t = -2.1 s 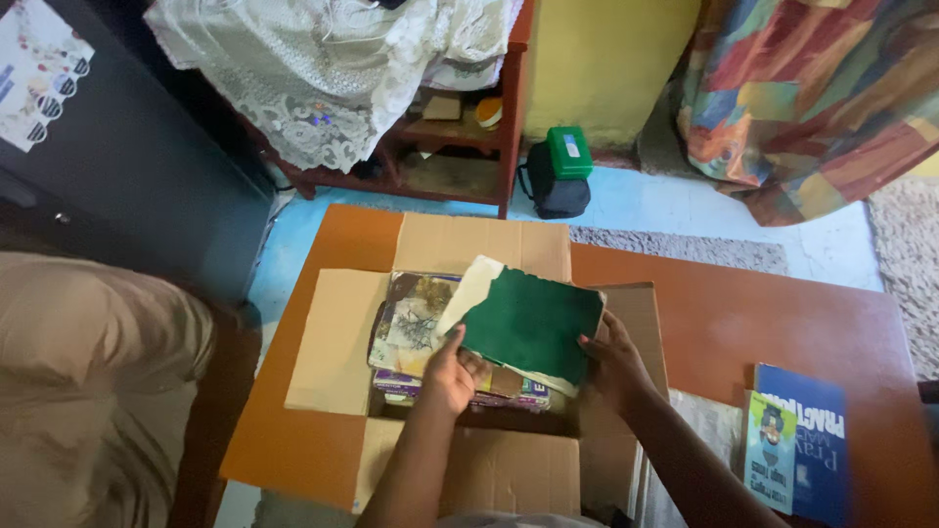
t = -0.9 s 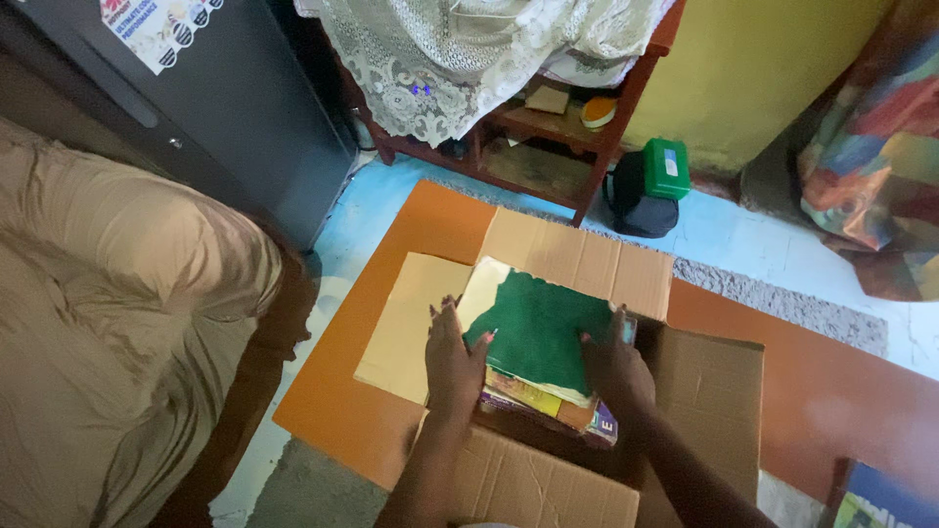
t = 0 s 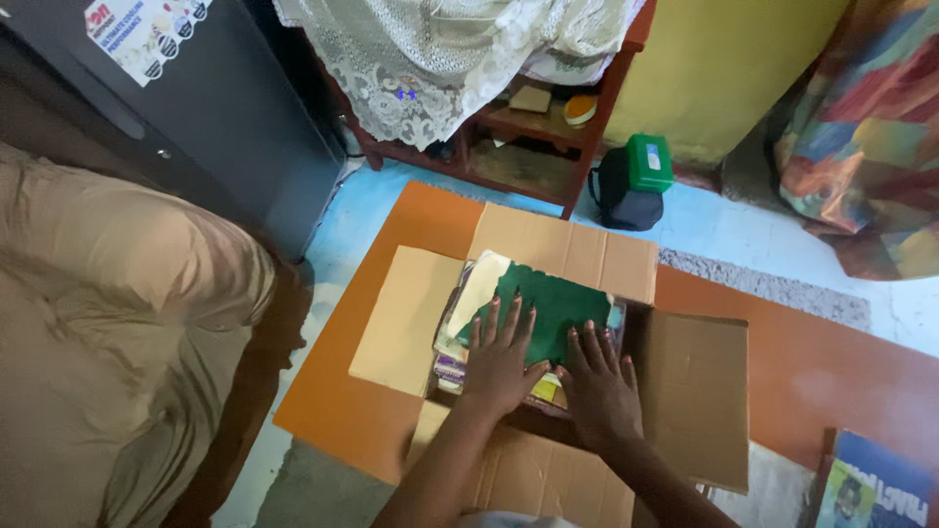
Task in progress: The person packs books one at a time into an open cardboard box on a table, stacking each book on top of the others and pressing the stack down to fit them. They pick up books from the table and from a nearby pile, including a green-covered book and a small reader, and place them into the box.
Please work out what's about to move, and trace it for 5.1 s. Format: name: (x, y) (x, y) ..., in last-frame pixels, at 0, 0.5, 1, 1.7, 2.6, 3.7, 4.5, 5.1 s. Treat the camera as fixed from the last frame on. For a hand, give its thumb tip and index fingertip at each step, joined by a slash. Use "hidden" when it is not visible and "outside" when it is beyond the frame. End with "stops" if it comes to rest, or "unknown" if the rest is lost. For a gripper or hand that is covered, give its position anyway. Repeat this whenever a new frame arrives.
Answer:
worn book with torn green cover: (531, 312) (533, 319) (532, 323) (525, 331) (500, 344) stops
small Little Prayers for Tough Times book: (847, 502) (847, 502) (847, 502) (847, 502) (847, 502) (847, 502) (847, 502) outside
left hand: (548, 363)/(531, 306) (553, 385)/(530, 313) (546, 391)/(533, 313) (551, 409)/(533, 324) (670, 437)/(662, 369) outside outside/(828, 514) outside/(816, 498)
right hand: (559, 372)/(575, 329) (558, 400)/(574, 342) (559, 402)/(576, 344) (551, 414)/(574, 357) (669, 474)/(714, 428) outside outside outside

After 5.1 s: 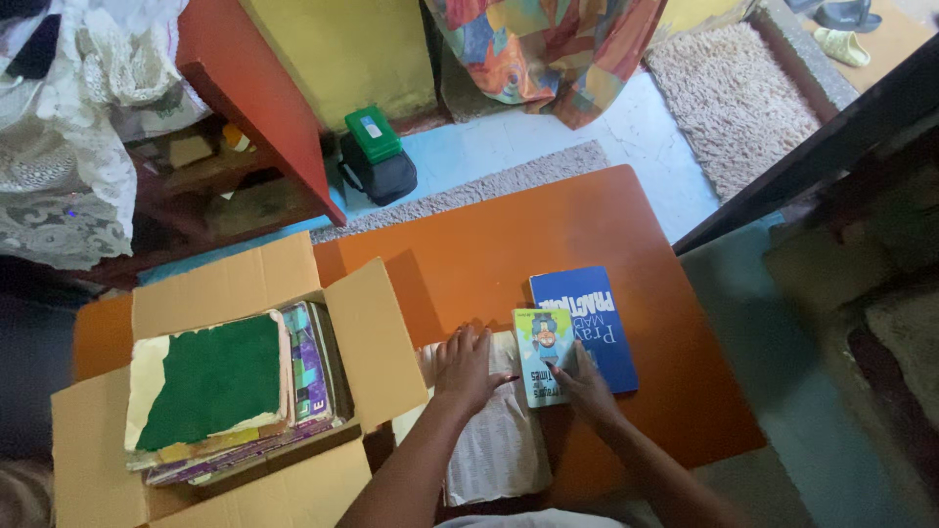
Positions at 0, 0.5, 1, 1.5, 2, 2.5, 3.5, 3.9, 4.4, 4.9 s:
small Little Prayers for Tough Times book: (546, 356) (546, 355) (546, 354) (548, 354) (538, 366) (535, 400) (550, 320) (543, 272) (581, 279) (611, 282)
left hand: (510, 378)/(483, 328) (496, 342)/(472, 341) (495, 341)/(474, 338) (498, 353)/(473, 328) (496, 358)/(471, 332) (487, 363)/(471, 327) (507, 308)/(505, 316) (508, 280)/(508, 276) (528, 265)/(529, 252) (551, 245)/(556, 258)
right hand: (541, 355)/(572, 328) (541, 337)/(568, 315) (549, 327)/(568, 311) (551, 310)/(565, 304) (520, 316)/(546, 311) (520, 327)/(526, 336) (576, 290)/(568, 291) (566, 299)/(557, 293) (635, 290)/(614, 282) (672, 259)/(638, 265)

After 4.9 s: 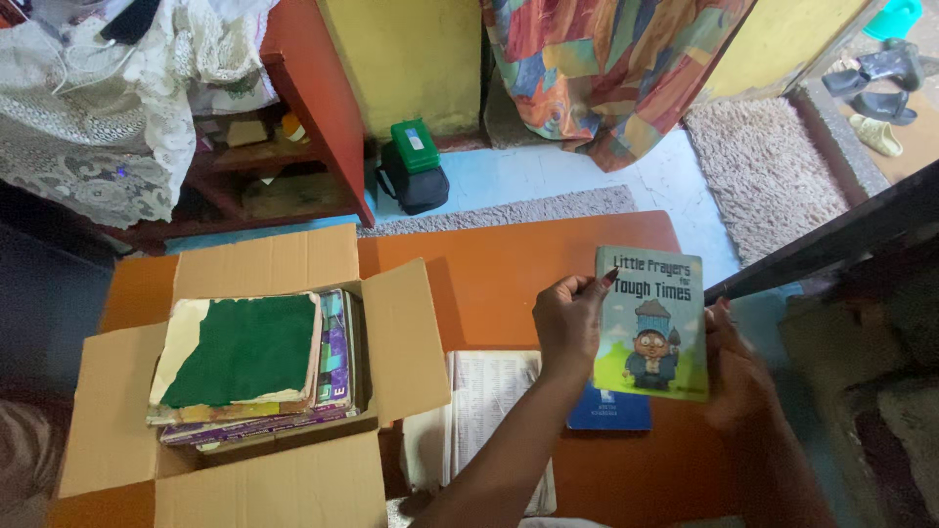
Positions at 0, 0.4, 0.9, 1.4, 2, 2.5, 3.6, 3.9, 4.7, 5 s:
small Little Prayers for Tough Times book: (650, 323) (645, 319) (641, 319) (628, 326) (610, 328) (595, 338) (620, 333) (618, 341) stops
left hand: (606, 276)/(606, 290) (606, 278)/(606, 292) (596, 283)/(602, 292) (585, 280)/(588, 293) (646, 302)/(539, 283) (641, 302)/(557, 281) (544, 287)/(587, 278) (621, 314)/(595, 282) (512, 292)/(572, 280) (514, 292)/(576, 286)
right hand: (718, 309)/(680, 309) (693, 307)/(666, 300) (692, 314)/(663, 303) (686, 310)/(653, 316) (668, 312)/(642, 323) (638, 314)/(616, 318) (699, 336)/(688, 323) (661, 324)/(642, 336) (705, 334)/(688, 318) (728, 320)/(692, 326)

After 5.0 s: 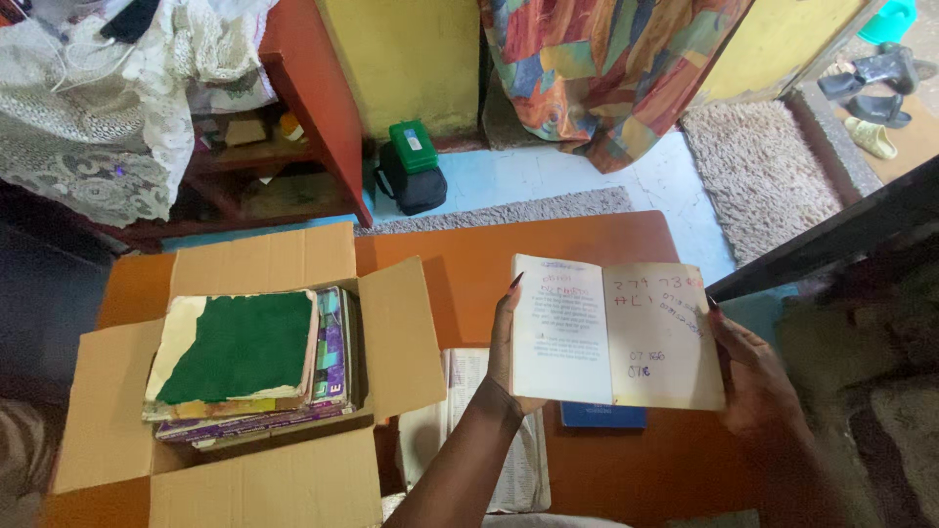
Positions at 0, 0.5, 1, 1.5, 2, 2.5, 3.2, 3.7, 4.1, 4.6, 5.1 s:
small Little Prayers for Tough Times book: (610, 333) (609, 331) (611, 339) (618, 333) (607, 313) (596, 305) (603, 300) (630, 306) (636, 302) (640, 301) (640, 355)
left hand: (512, 286)/(573, 281) (499, 288)/(553, 273) (549, 289)/(590, 284) (567, 286)/(597, 282) (564, 281)/(583, 272) (540, 268)/(566, 260) (552, 251)/(579, 247) (642, 333)/(558, 271) (625, 320)/(595, 285) (607, 302)/(605, 297) (588, 296)/(584, 300)
right hand: (723, 314)/(688, 321) (733, 320)/(703, 317) (696, 320)/(656, 325) (710, 311)/(658, 322) (632, 346)/(682, 291) (646, 333)/(682, 293) (667, 316)/(654, 313) (671, 319)/(649, 315) (676, 323)/(656, 311) (688, 315)/(666, 300) (683, 335)/(653, 333)

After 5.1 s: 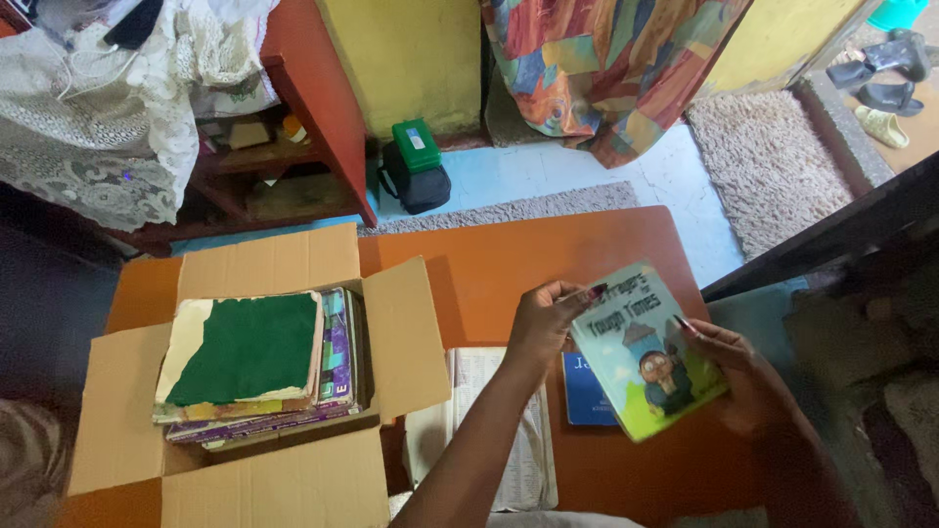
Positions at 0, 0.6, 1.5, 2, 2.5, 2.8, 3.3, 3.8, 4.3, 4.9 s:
small Little Prayers for Tough Times book: (646, 352) (621, 351) (387, 318) (297, 325) (288, 327) (296, 327) (251, 343) (231, 344) (231, 344) (224, 349)
left hand: (592, 293)/(588, 298) (580, 300)/(588, 292) (325, 298)/(328, 290) (220, 311)/(233, 303) (232, 306)/(222, 284) (263, 319)/(216, 280) (216, 336)/(167, 317) (196, 335)/(156, 311) (222, 339)/(198, 312) (224, 343)/(200, 315)
right hand: (690, 332)/(659, 329) (666, 332)/(652, 315) (396, 323)/(405, 293) (303, 324)/(315, 274) (288, 326)/(310, 295) (298, 325)/(320, 300) (254, 345)/(288, 292) (239, 349)/(273, 298) (249, 376)/(254, 333) (244, 388)/(249, 339)

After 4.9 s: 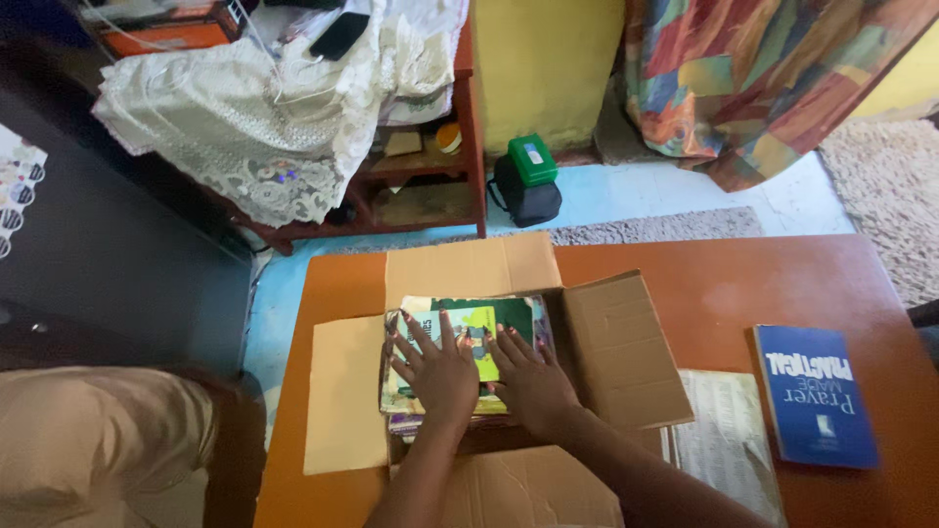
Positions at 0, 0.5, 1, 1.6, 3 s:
left hand: (467, 340)/(441, 311) (560, 325)/(515, 292) (736, 369)/(696, 318) (861, 398)/(837, 350) (828, 418)/(795, 365)
right hand: (494, 386)/(493, 338) (551, 395)/(549, 345) (737, 386)/(766, 350) (866, 396)/(918, 383) (869, 378)/(880, 383)

